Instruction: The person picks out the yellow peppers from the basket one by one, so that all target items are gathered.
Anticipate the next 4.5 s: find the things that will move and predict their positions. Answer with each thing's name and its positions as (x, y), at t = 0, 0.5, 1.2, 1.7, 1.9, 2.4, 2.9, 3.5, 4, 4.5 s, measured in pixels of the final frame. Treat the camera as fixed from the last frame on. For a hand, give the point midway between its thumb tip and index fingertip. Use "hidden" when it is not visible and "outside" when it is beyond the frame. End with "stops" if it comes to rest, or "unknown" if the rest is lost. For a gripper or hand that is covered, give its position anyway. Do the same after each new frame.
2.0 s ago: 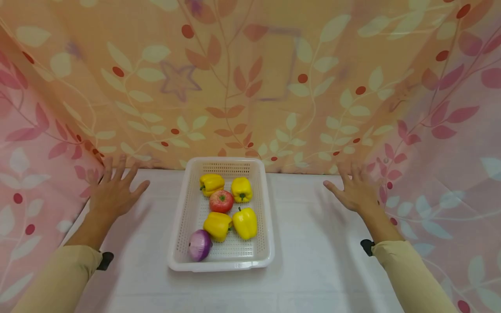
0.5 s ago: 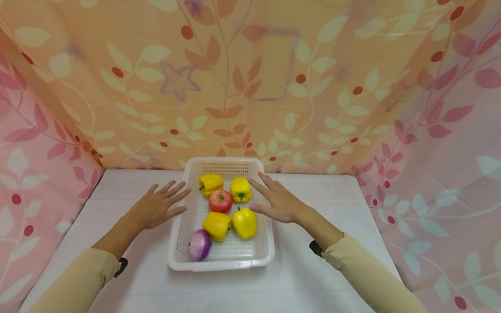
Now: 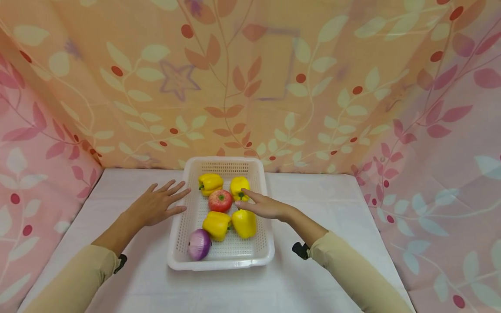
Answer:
yellow bell pepper: (244, 223) (244, 223) (244, 223) (242, 223) (241, 223) (240, 205) (256, 186) (290, 172) (304, 180) (310, 187)
right hand: (237, 197) (236, 198) (239, 207) (237, 213) (237, 214) (239, 197) (258, 178) (294, 168) (308, 177) (314, 184)

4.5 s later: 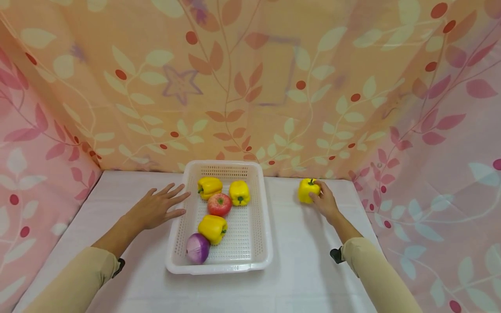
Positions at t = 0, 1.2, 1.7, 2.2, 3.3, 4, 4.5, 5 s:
right hand: (312, 188) (319, 190) (318, 191) (315, 176) (249, 172) (238, 178) (238, 182) (238, 186)

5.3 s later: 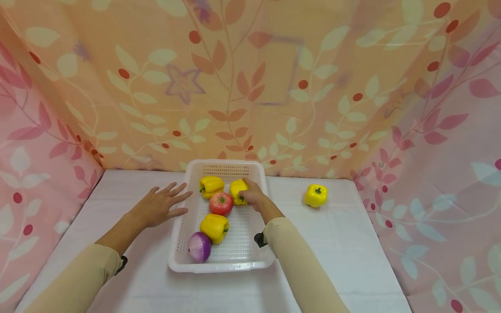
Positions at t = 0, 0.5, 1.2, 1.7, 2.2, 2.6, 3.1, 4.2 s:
yellow bell pepper: (240, 192) (239, 189) (247, 172) (270, 169) (284, 175) (287, 188) (289, 199) (290, 199)
right hand: (239, 186) (240, 183) (248, 168) (274, 166) (287, 173) (291, 185) (293, 197) (295, 199)

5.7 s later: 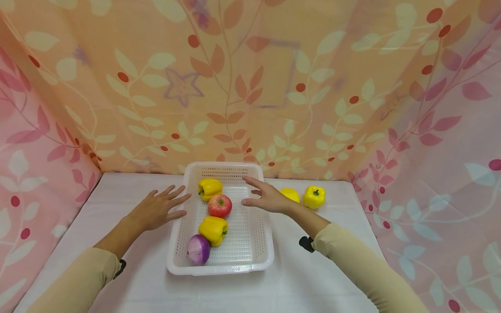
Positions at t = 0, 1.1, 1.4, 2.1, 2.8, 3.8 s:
yellow bell pepper: (213, 230) (213, 230) (213, 230) (211, 230) (211, 230) (225, 221)
right hand: (240, 190) (211, 219) (209, 221) (205, 227) (205, 227) (222, 217)

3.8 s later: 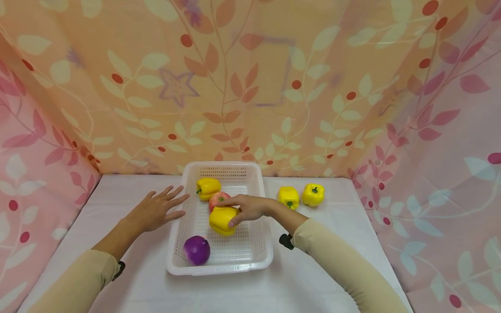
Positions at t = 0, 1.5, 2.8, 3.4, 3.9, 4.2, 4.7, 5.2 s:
yellow bell pepper: (223, 221) (308, 211) (309, 219) stops
right hand: (220, 217) (309, 209) (310, 216) (306, 206) (270, 181) (250, 176) (228, 176) (210, 180)

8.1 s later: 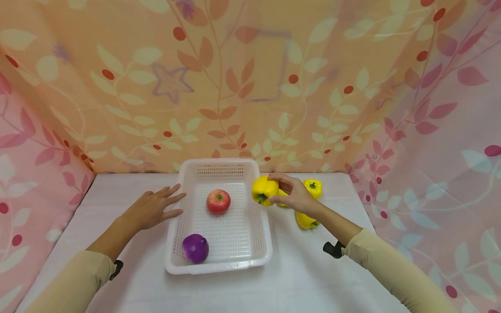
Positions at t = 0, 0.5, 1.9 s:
yellow bell pepper: (265, 190) (283, 204) hidden
right hand: (268, 188) (286, 202) unknown

